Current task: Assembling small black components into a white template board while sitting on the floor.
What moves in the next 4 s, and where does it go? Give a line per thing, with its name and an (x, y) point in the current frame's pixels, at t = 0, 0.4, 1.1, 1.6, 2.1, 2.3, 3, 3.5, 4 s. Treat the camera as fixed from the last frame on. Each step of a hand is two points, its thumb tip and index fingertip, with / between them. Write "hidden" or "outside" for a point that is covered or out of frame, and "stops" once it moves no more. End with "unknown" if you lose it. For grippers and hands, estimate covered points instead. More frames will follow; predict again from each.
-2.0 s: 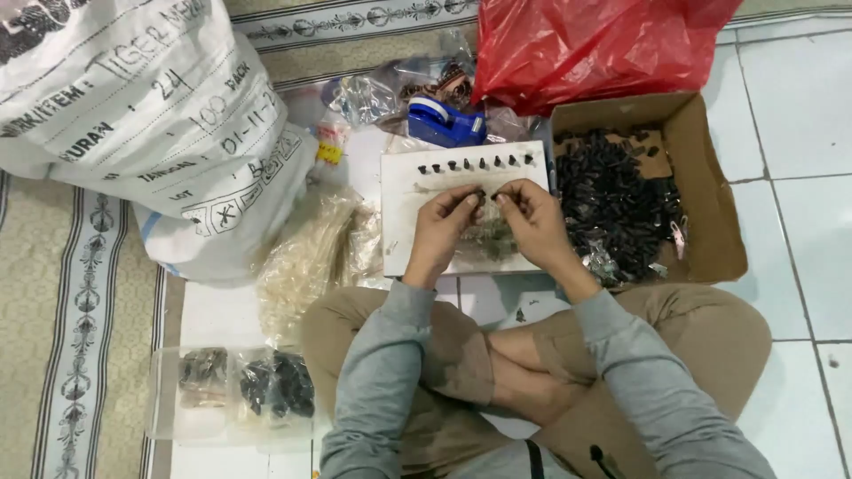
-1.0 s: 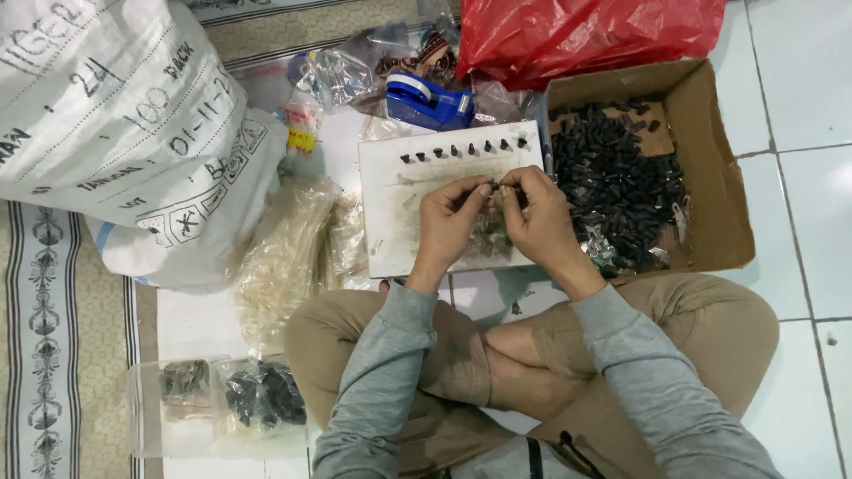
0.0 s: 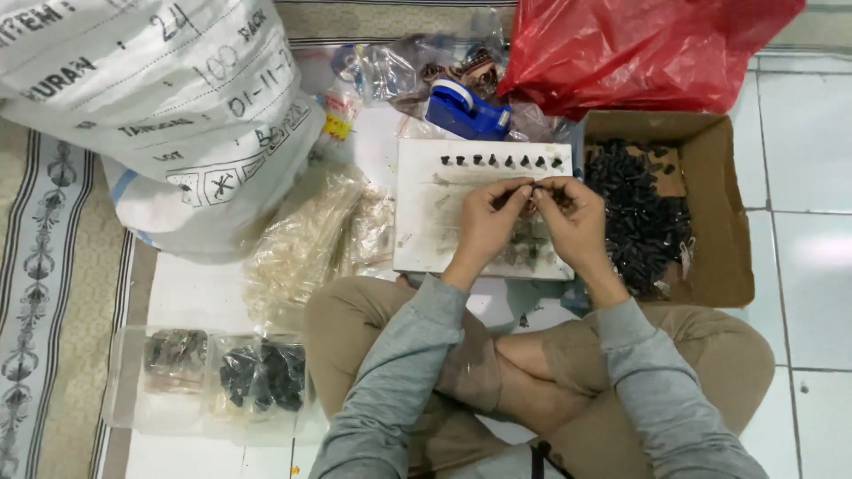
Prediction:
small black plastic component: (534, 188) (438, 160) stops
left hand: (529, 188)/(531, 179) (420, 195)/(407, 165) (427, 190)/(415, 162) (453, 152)/(453, 178) (619, 234)/(631, 227) (633, 231)/(637, 224) (637, 228)/(638, 218) (615, 226)/(617, 229) (626, 208)/(628, 203)
right hand: (536, 189)/(534, 184) (443, 162)/(441, 154) (435, 161)/(434, 152) (590, 179)/(618, 206) (639, 239)/(646, 227) (645, 223)/(644, 212) (630, 218)/(627, 216) (638, 220)/(631, 223) (658, 201)/(649, 199)

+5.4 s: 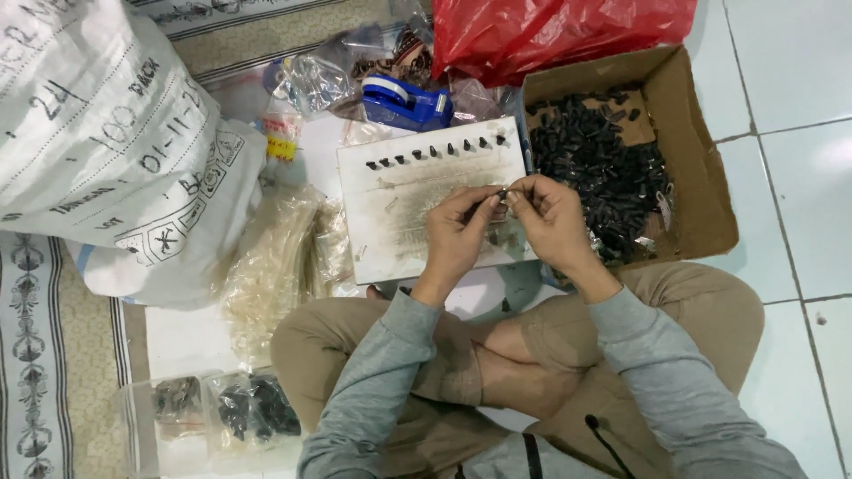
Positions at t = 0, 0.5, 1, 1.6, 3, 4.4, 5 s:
small black plastic component: (502, 194) (493, 187) (373, 168) (354, 159) (362, 158) stops
left hand: (493, 196)/(499, 188) (485, 191)/(487, 182) (342, 223)/(322, 184) (350, 211)/(333, 174) (482, 200)/(472, 200) (617, 185)/(609, 181) (616, 206)/(614, 194)
right hand: (509, 190)/(505, 195) (497, 191)/(496, 184) (373, 172)/(371, 163) (357, 165)/(356, 158) (643, 233)/(644, 221) (643, 187)/(634, 195) (641, 200)/(636, 205)

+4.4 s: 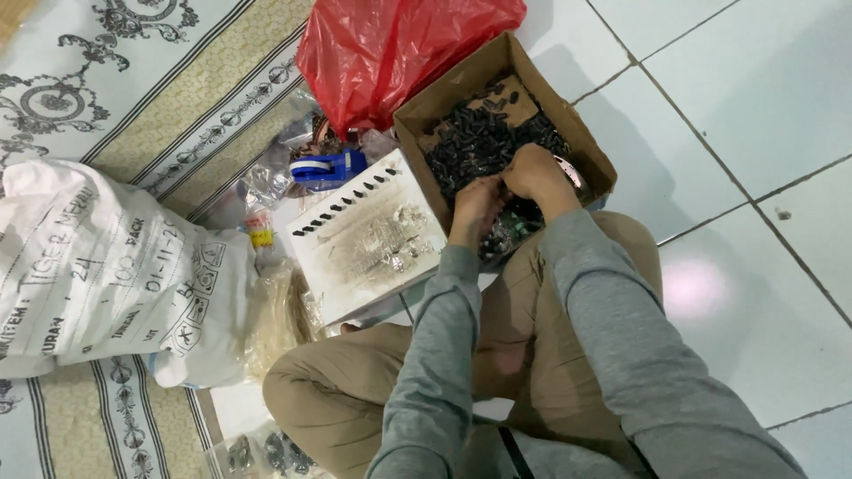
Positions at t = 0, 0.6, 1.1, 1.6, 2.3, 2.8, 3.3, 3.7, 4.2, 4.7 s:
small black plastic component: hidden hidden (406, 218) (388, 215) (393, 211) (397, 213) (395, 212) (393, 185) stops
left hand: (501, 176)/(502, 174) (505, 195)/(504, 184) (394, 222)/(401, 221) (370, 223)/(378, 216) (371, 219)/(376, 212) (375, 218)/(380, 212) (379, 219)/(382, 212) (371, 222)/(366, 201) (382, 225)/(374, 199) (385, 226)/(375, 201)
right hand: (510, 172)/(513, 180) (517, 183)/(521, 187) (460, 174)/(460, 174) (395, 209)/(391, 209) (385, 209)/(383, 212) (387, 213)/(385, 217) (381, 219)/(378, 215) (382, 187)/(377, 185) (388, 191)/(385, 188) (393, 191)/(377, 181)

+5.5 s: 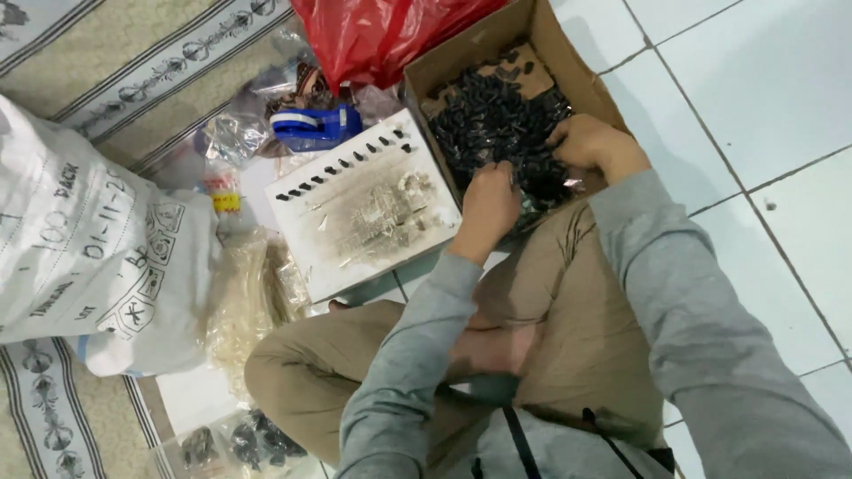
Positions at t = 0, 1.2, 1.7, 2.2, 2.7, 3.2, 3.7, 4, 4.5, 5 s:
small black plastic component: hidden hidden hidden (417, 184) (421, 178) (425, 183) (419, 177) (424, 181) (415, 177) (404, 171)
left hand: (512, 186)/(507, 173) (529, 141)/(530, 137) (519, 150)/(526, 148) (404, 191)/(412, 183) (401, 185)/(405, 178) (402, 186)/(408, 177) (397, 184)/(398, 171) (402, 184)/(406, 177) (396, 185)/(396, 175) (391, 179)/(388, 170)
right hand: (552, 156)/(550, 145) (537, 131)/(544, 138) (540, 133)/(543, 144) (441, 167)/(435, 167) (418, 178)/(413, 179) (418, 185)/(418, 184) (410, 178)/(408, 180) (413, 180)/(409, 184) (406, 184)/(403, 182) (406, 181)/(401, 168)

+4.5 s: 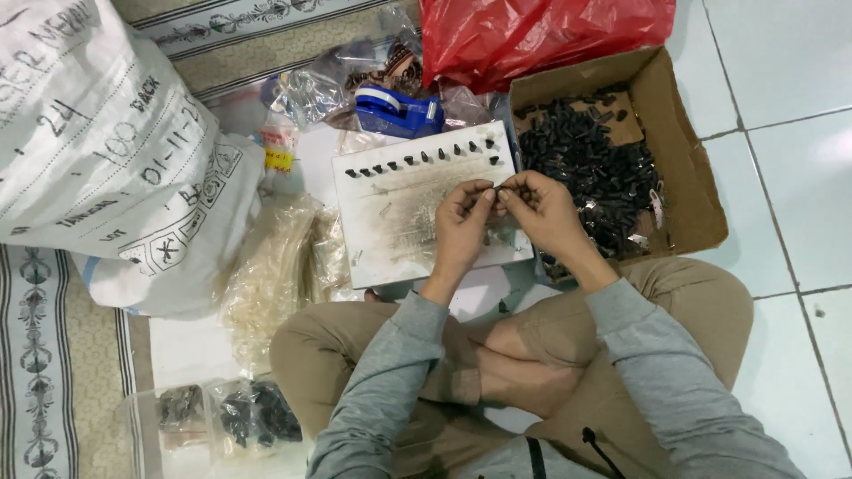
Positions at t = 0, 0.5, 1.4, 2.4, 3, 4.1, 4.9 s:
small black plastic component: (497, 189) (482, 179) (475, 163) stops
left hand: (492, 192)/(493, 183) (482, 184)/(481, 175) (480, 167)/(473, 162) (529, 204)/(523, 218) (598, 199)/(599, 199) (623, 187)/(626, 180) (499, 211)/(497, 202)
right hand: (502, 194)/(499, 191) (497, 191)/(493, 177) (484, 214)/(486, 189) (569, 180)/(573, 179) (642, 180)/(640, 179) (630, 177)/(625, 185) (572, 188)/(560, 184)

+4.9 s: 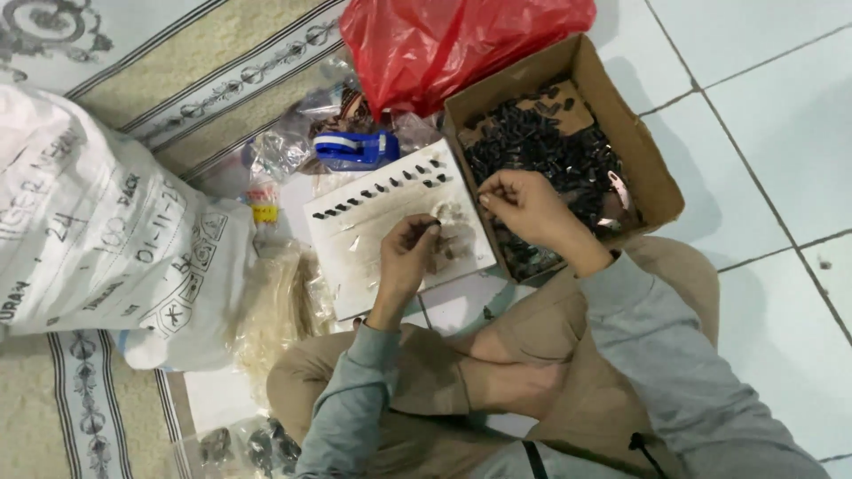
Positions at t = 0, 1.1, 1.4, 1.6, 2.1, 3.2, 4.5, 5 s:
small black plastic component: (437, 224) (434, 210) (434, 208) (433, 209) (430, 215) (412, 193) stops
left hand: (436, 229)/(435, 221) (424, 216)/(425, 206) (423, 216)/(424, 205) (422, 216)/(425, 206) (426, 218)/(427, 209) (416, 229)/(396, 204) (423, 222)/(406, 196) (418, 215)/(412, 237)
right hand: (489, 198)/(479, 195) (434, 210)/(430, 215) (435, 208)/(430, 199) (430, 214)/(426, 205) (429, 215)/(420, 210) (410, 193)/(409, 193) (408, 193)/(406, 186) (404, 171)/(411, 158)

